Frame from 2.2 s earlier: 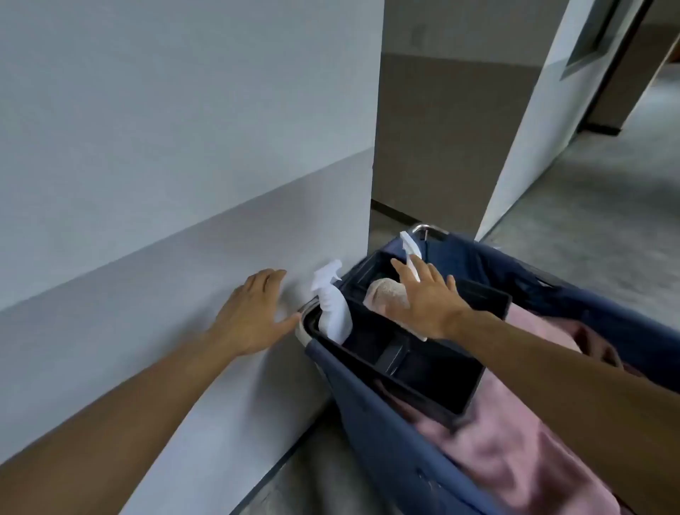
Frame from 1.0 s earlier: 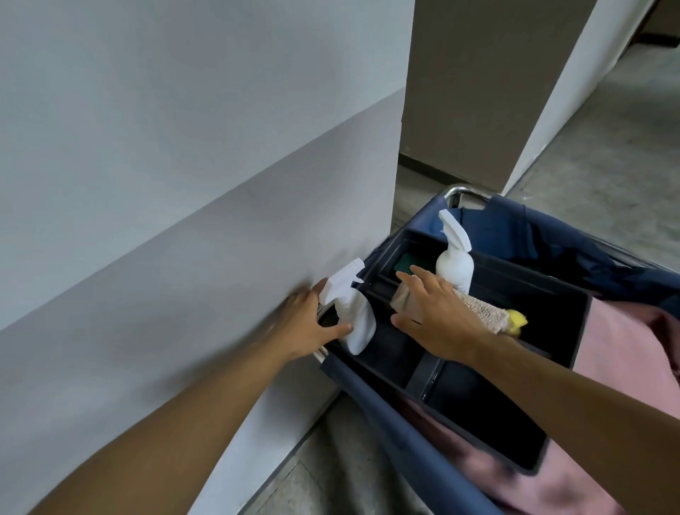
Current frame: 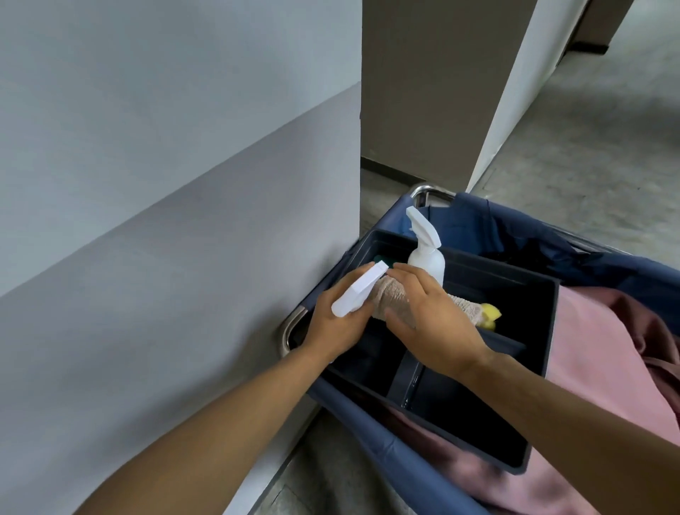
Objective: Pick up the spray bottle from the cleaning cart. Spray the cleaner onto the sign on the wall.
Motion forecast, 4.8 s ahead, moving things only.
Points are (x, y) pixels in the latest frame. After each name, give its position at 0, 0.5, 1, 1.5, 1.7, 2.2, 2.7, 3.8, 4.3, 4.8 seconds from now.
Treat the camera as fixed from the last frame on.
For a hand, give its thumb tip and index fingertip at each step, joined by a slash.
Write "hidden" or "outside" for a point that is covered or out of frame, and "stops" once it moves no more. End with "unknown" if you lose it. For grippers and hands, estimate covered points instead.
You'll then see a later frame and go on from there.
translucent white spray bottle: (355, 308) (308, 222) hidden hidden hidden hidden hidden hidden hidden hidden
left hand: (376, 297)/(377, 268) (332, 177)/(344, 145) unknown
right hand: (388, 307)/(390, 267) (351, 197)/(357, 108) unknown

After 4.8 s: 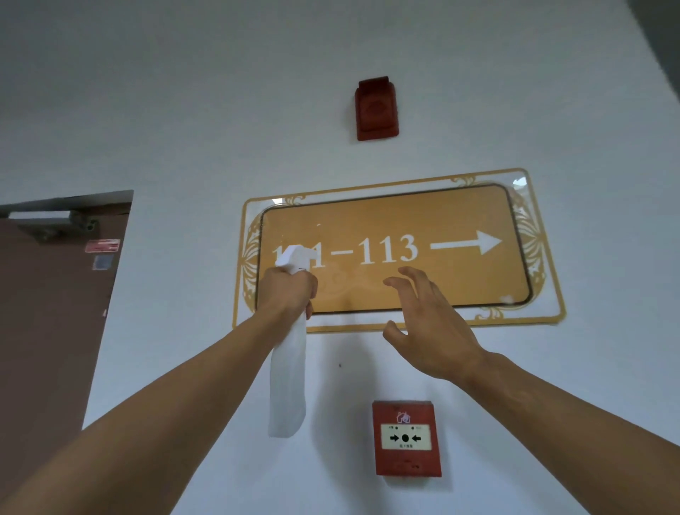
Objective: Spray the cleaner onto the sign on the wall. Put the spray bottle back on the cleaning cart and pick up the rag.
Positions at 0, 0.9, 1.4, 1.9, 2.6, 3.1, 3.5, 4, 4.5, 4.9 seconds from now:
translucent white spray bottle: (288, 350) (377, 324) (435, 335) (480, 353) (537, 388) outside outside outside outside outside
left hand: (308, 293)/(310, 292) (398, 270)/(390, 260) (450, 277)/(435, 266) (496, 293)/(476, 281) (540, 316)/(530, 307) (676, 457)/(668, 456) outside outside outside outside
right hand: (387, 321)/(386, 279) (467, 311)/(465, 265) (521, 312)/(517, 264) (565, 317)/(560, 267) (603, 339)/(598, 287) outside outside outside unknown

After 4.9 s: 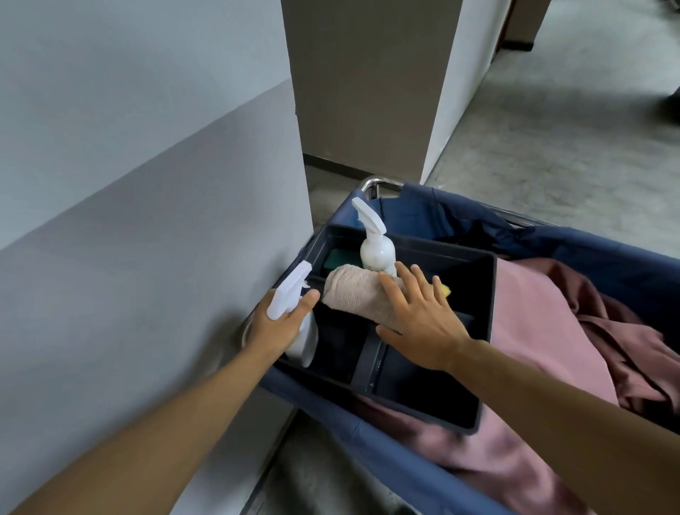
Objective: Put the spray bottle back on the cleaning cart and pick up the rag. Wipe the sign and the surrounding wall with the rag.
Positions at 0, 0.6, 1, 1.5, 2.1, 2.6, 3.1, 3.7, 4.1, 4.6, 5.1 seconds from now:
beige folded rag: (363, 296) (363, 296) (363, 296) (379, 299) (371, 296) (378, 282) (353, 29) hidden hidden hidden hidden
left hand: (314, 290)/(303, 289) (283, 369)/(255, 361) (361, 288)/(357, 246) (345, 271)/(340, 290) (349, 277)/(343, 268) (351, 283)/(351, 254) (313, 26)/outside unknown
right hand: (376, 324)/(383, 268) (379, 299)/(386, 248) (407, 292)/(416, 244) (411, 306)/(423, 285) (407, 293)/(415, 266) (422, 288)/(416, 241) (426, 66)/outside unknown

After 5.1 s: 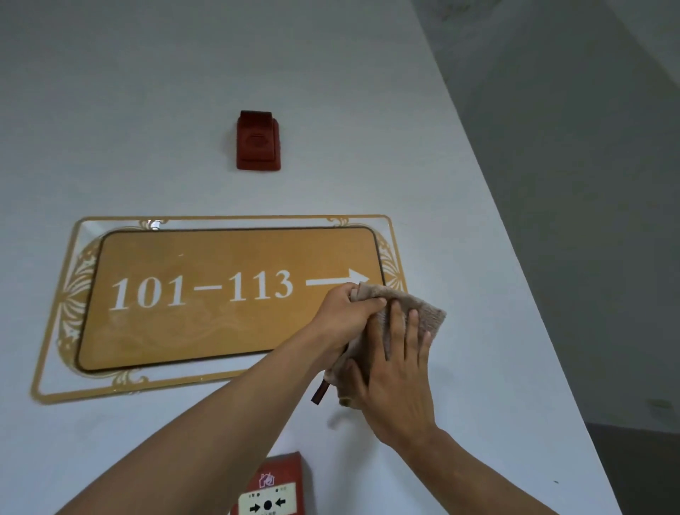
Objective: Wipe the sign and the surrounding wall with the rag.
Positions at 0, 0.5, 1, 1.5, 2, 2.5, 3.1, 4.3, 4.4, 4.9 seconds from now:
beige folded rag: (382, 340) (402, 348) (403, 353) (404, 354) (383, 355) (348, 349) (294, 351) (227, 359) (212, 362) (168, 365)
left hand: (381, 300)/(378, 300) (390, 309)/(385, 293) (307, 346)/(297, 308) (262, 339)/(243, 304) (244, 334)/(227, 298) (184, 349)/(164, 307) (84, 368)/(58, 327) (57, 399)/(30, 343) (58, 400)/(31, 343) (60, 400)/(35, 339)
right hand: (351, 356)/(377, 314) (380, 351)/(400, 313) (375, 351)/(393, 313) (375, 350)/(391, 313) (349, 351)/(358, 314) (310, 350)/(318, 309) (250, 357)/(261, 312) (177, 366)/(192, 318) (159, 368)/(175, 320) (110, 375)/(130, 324)

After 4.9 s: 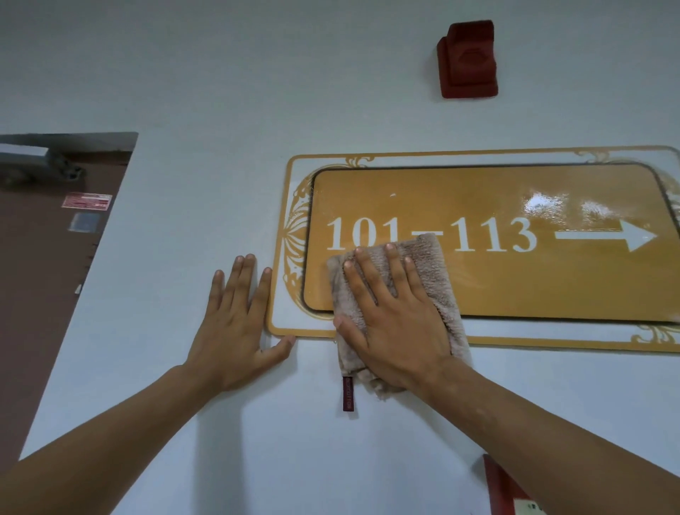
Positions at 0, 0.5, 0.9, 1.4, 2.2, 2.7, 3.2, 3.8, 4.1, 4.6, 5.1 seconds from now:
beige folded rag: (395, 312) (338, 310) (326, 310) (320, 309) (315, 296) (311, 267) (310, 272) (316, 228) (320, 216) (320, 215) (357, 216)
left hand: (289, 332)/(266, 269) (245, 309)/(259, 266) (215, 295)/(232, 256) (223, 268)/(230, 230) (247, 257)/(235, 216) (250, 257)/(238, 217) (255, 240)/(251, 200) (259, 213)/(255, 175) (263, 203)/(263, 166) (262, 203)/(261, 167) (277, 201)/(275, 170)
right hand: (341, 313)/(353, 262) (282, 310)/(298, 258) (270, 308)/(285, 258) (268, 304)/(281, 255) (267, 275)/(273, 234) (270, 250)/(284, 224) (262, 259)/(273, 213) (270, 212)/(279, 172) (274, 198)/(283, 159) (274, 199)/(284, 160) (311, 201)/(321, 162)

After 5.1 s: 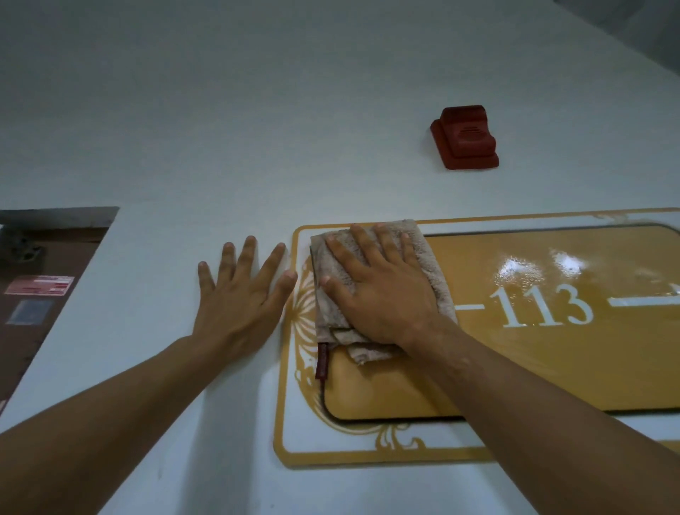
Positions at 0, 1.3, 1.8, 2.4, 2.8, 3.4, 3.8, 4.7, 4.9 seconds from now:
beige folded rag: (380, 289) (437, 294) (488, 293) (555, 287) (591, 290) (640, 293) (676, 293) outside outside
left hand: (287, 275)/(279, 240) (348, 290)/(305, 239) (396, 282)/(364, 233) (469, 275)/(434, 225) (502, 281)/(460, 233) (535, 281)/(483, 236) (554, 284)/(497, 239) (574, 282)/(524, 234) (617, 283)/(561, 233)
right hand: (327, 274)/(333, 230) (388, 280)/(386, 233) (440, 278)/(434, 233) (508, 272)/(499, 226) (542, 274)/(529, 227) (588, 275)/(574, 228) (625, 278)/(604, 231) (639, 275)/(610, 228) (642, 274)/(613, 229)

